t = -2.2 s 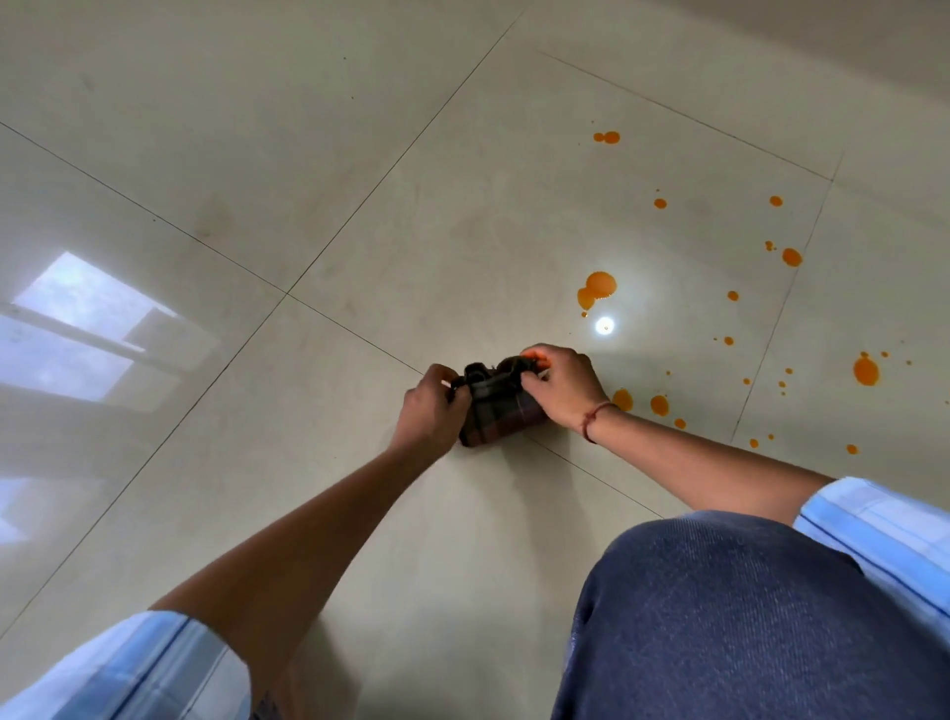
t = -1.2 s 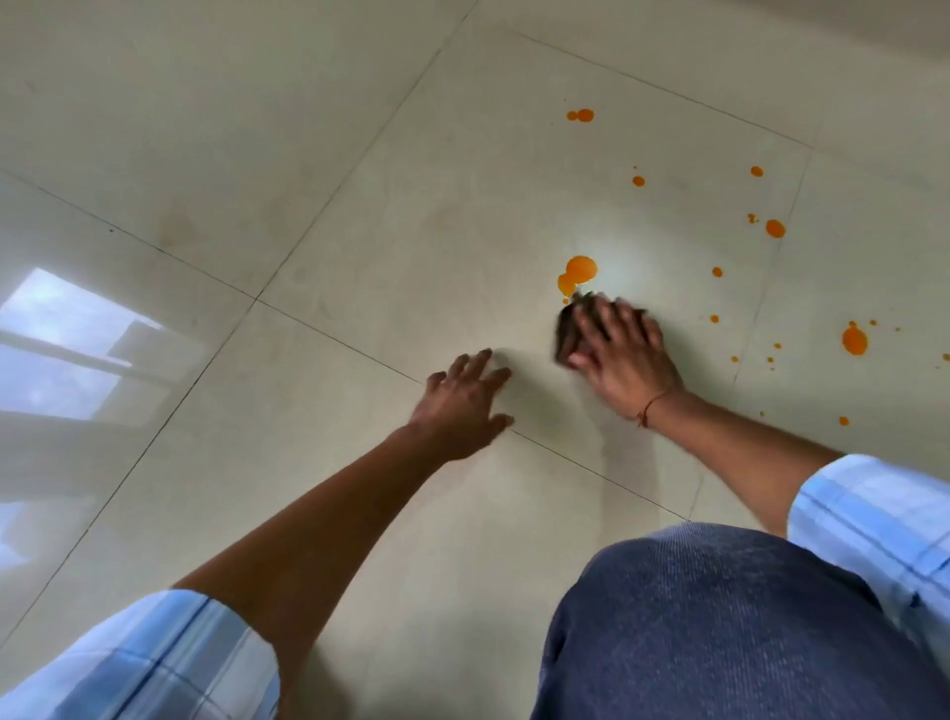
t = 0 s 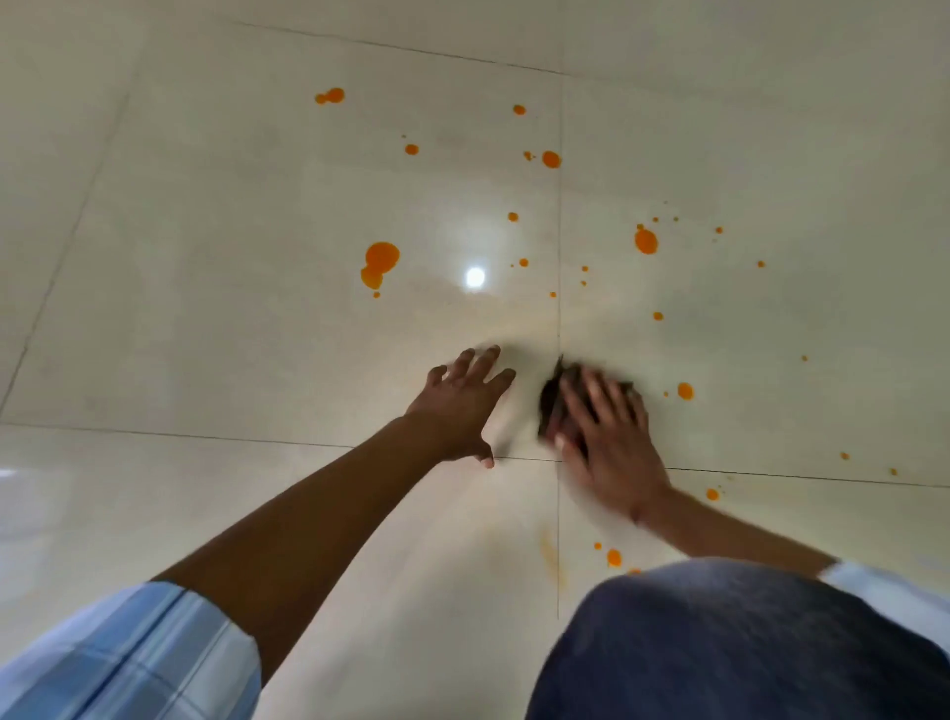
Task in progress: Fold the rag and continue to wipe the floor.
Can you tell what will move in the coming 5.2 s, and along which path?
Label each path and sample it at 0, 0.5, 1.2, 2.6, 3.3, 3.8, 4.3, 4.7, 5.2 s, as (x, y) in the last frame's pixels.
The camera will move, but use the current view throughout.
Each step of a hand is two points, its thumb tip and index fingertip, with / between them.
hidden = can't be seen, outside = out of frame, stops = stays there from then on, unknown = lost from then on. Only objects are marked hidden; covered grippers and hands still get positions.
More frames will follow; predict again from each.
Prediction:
dark plaid rag: (576, 402) (680, 359) (725, 461) (647, 547) (502, 521) (410, 339) (362, 308) (380, 312) (359, 212)
left hand: (491, 461)/(507, 365) (544, 471)/(571, 377) (574, 485)/(584, 386) (573, 494)/(614, 418) (506, 422)/(524, 406) (303, 326)/(283, 232) (231, 341)/(250, 222) (216, 342)/(245, 221) (218, 342)/(248, 222)
right hand: (562, 440)/(568, 383) (655, 382)/(676, 345) (698, 487)/(723, 442) (620, 573)/(646, 522) (496, 551)/(485, 494) (420, 376)/(397, 332) (356, 341)/(357, 291) (357, 349)/(377, 300) (334, 238)/(360, 196)

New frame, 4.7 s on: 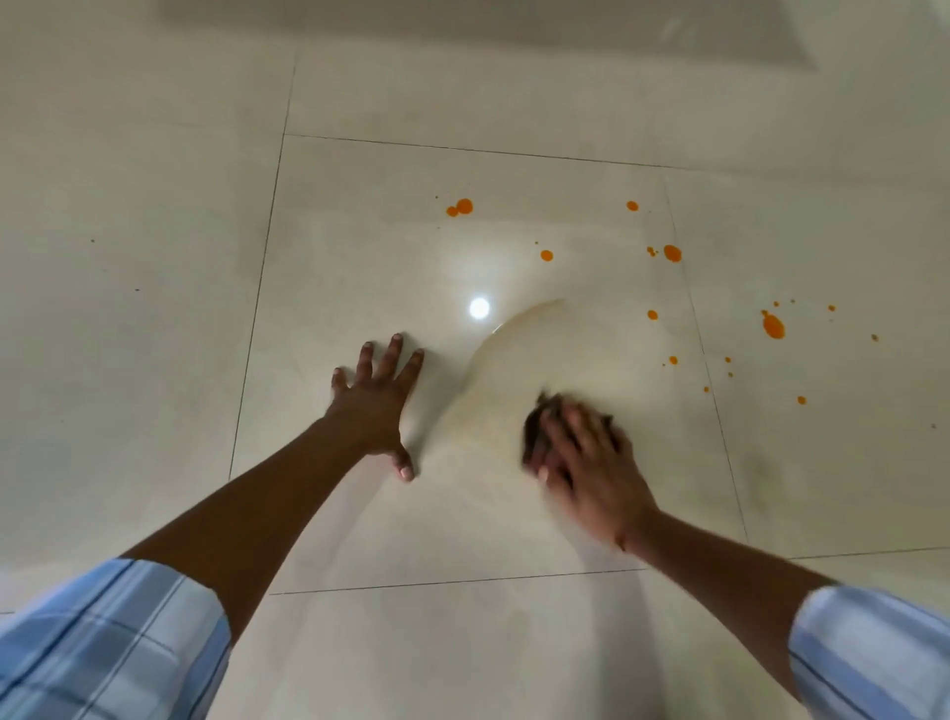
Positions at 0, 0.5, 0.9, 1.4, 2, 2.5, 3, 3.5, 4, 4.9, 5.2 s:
dark plaid rag: (561, 430) (524, 331) (514, 294) (509, 327) (534, 216) (447, 211) (493, 261) (538, 199) (663, 208) (737, 366) (723, 393)
left hand: (409, 481)/(414, 349) (407, 479)/(416, 349) (412, 479)/(415, 347) (450, 414)/(441, 330) (415, 304)/(406, 196) (412, 304)/(402, 199) (413, 302)/(401, 194) (418, 295)/(406, 193) (568, 284)/(580, 191) (633, 336)/(696, 273) (631, 334)/(708, 277)
right hand: (547, 472)/(551, 416) (505, 360)/(518, 312) (500, 323)/(510, 282) (507, 357)/(493, 322) (515, 233)/(535, 204) (437, 234)/(444, 196) (490, 291)/(485, 248) (525, 221)/(530, 190) (645, 224)/(666, 199) (714, 375)/(745, 352) (696, 401)/(728, 378)

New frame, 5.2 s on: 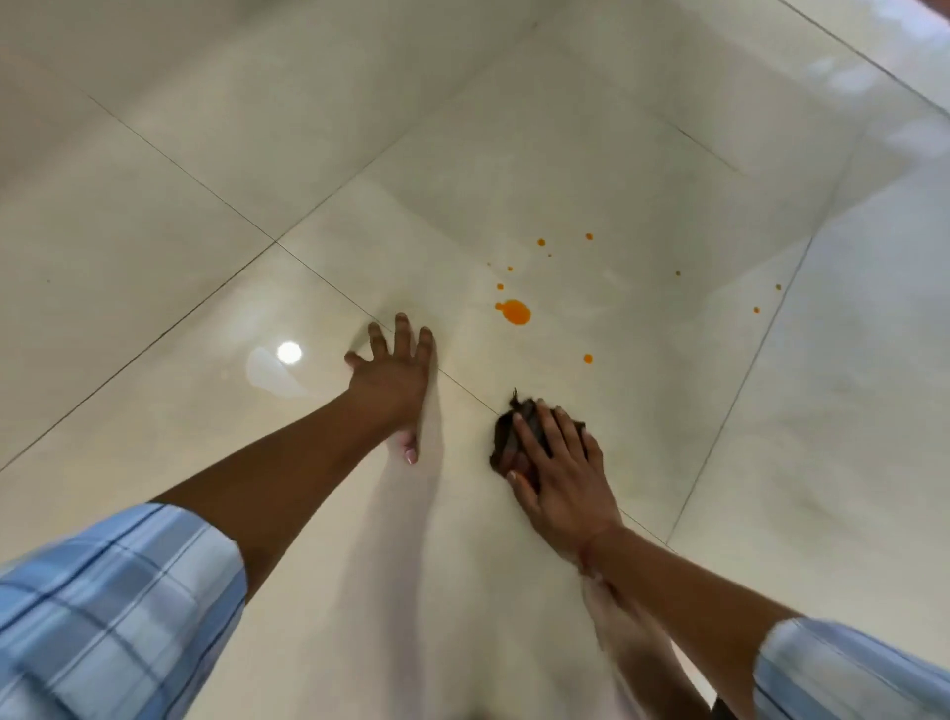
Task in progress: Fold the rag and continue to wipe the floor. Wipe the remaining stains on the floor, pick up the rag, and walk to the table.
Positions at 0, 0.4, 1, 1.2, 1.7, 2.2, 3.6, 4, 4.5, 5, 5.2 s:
dark plaid rag: (530, 438) (605, 363) (484, 310) (522, 361) (496, 301) (507, 393) (538, 239) (516, 266) (659, 292) (907, 162) (943, 143)
left hand: (411, 467)/(424, 329) (452, 464)/(429, 331) (454, 459)/(419, 329) (461, 457)/(409, 329) (456, 456)/(409, 328) (459, 458)/(416, 330) (486, 340)/(442, 226) (484, 339)/(444, 226) (594, 308)/(541, 301) (825, 220)/(730, 230) (902, 263)/(796, 269)
right hand: (517, 472)/(522, 415) (588, 381)/(610, 346) (481, 339)/(483, 293) (522, 392)/(514, 340) (491, 332)/(487, 287) (510, 431)/(490, 383) (528, 268)/(534, 228) (511, 293)/(506, 256) (645, 248)/(631, 287) (870, 123)/(860, 176) (923, 104)/(902, 158)

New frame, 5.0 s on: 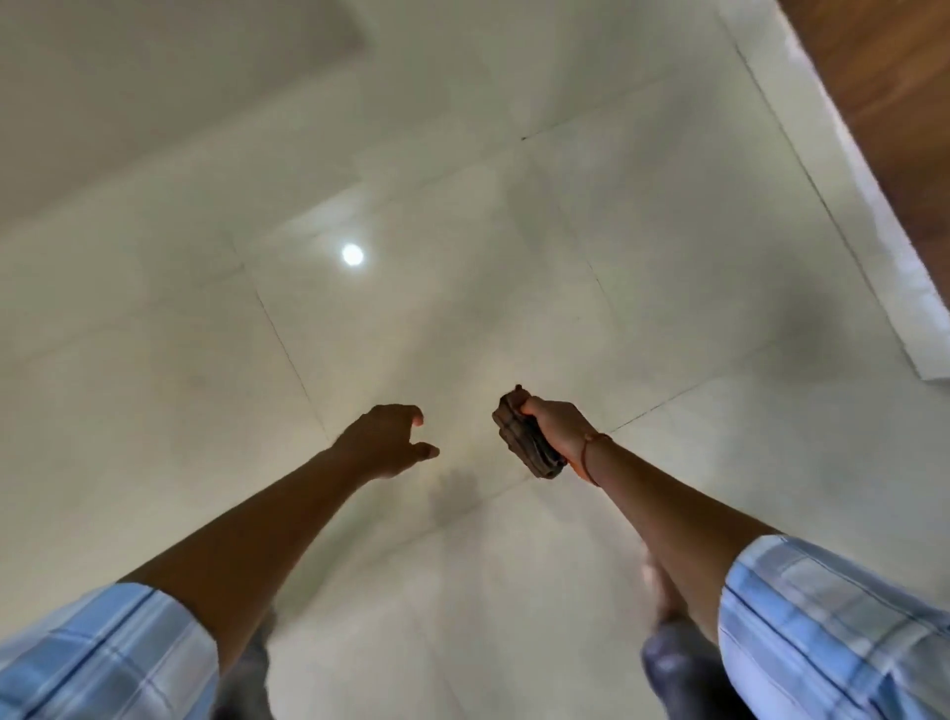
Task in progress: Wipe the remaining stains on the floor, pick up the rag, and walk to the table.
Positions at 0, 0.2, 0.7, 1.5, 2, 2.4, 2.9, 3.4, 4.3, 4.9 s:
dark plaid rag: (527, 434) (584, 428) (562, 435) (512, 366) (493, 439) (402, 425) (358, 498) (381, 413) (429, 395) (399, 439)
left hand: (435, 447)/(417, 419) (504, 486)/(473, 453) (508, 455)/(481, 422) (488, 430)/(468, 409) (433, 455)/(411, 434) (382, 490)/(353, 475) (359, 539)/(329, 526) (360, 534)/(326, 525) (360, 445)/(325, 436) (336, 496)/(310, 481)
right hand: (513, 402)/(508, 425) (573, 400)/(566, 422) (559, 426)/(554, 427) (497, 390)/(494, 355) (486, 469)/(466, 437) (395, 457)/(379, 427) (368, 527)/(340, 509) (375, 441)/(356, 409) (428, 421)/(407, 391) (404, 465)/(374, 445)

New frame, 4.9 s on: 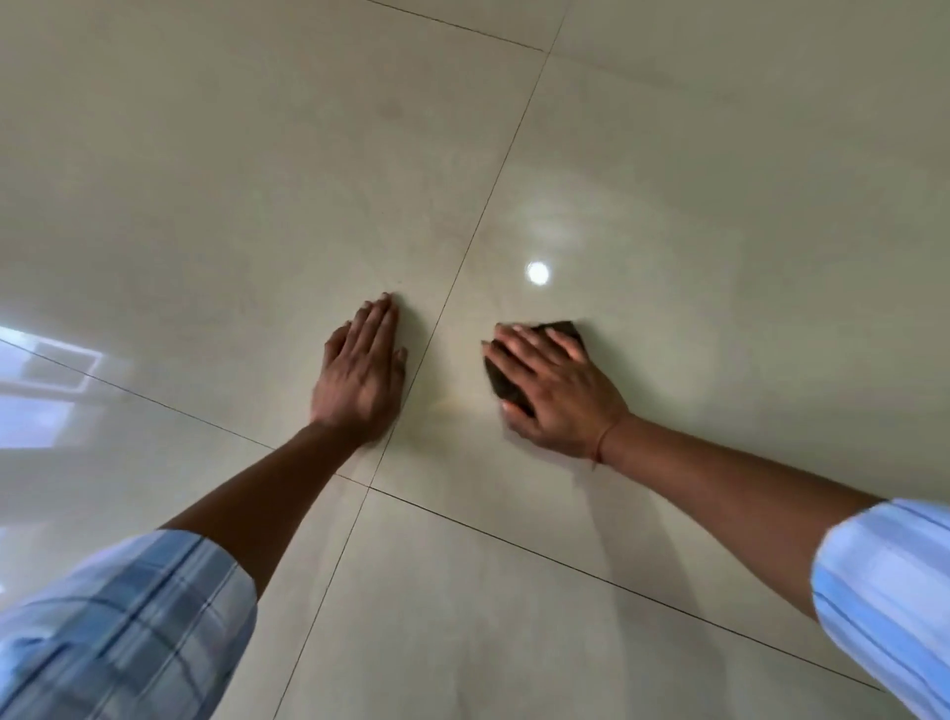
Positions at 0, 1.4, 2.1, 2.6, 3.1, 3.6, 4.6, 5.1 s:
dark plaid rag: (531, 365) (714, 562) hidden hidden hidden hidden hidden hidden
left hand: (397, 351)/(387, 310) (722, 442)/(693, 427) unknown
right hand: (506, 401)/(495, 343) (728, 525)/(724, 497) unknown

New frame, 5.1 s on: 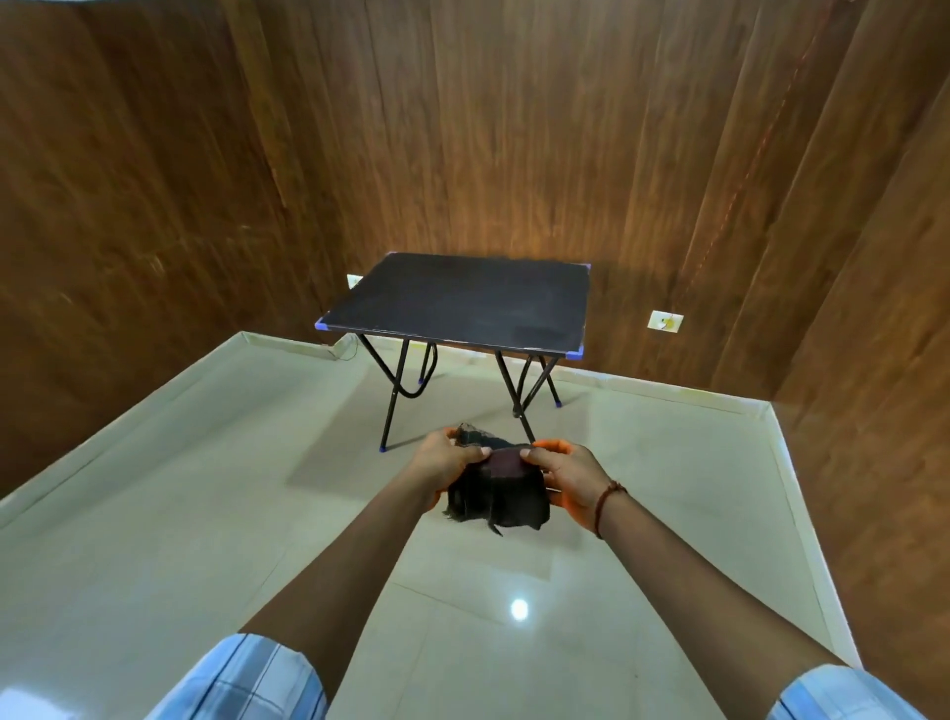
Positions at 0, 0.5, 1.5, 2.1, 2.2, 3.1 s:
dark plaid rag: (497, 482) (506, 271) (471, 271) (521, 304) (523, 314) (521, 322)
left hand: (493, 447)/(481, 439) (498, 273)/(504, 264) (462, 259)/(466, 251) (509, 302)/(512, 302) (506, 315)/(510, 317) (503, 324)/(507, 324)
right hand: (522, 454)/(525, 451) (529, 273)/(526, 254) (493, 263)/(485, 264) (533, 308)/(527, 301) (534, 326)/(531, 321) (523, 335)/(524, 334)

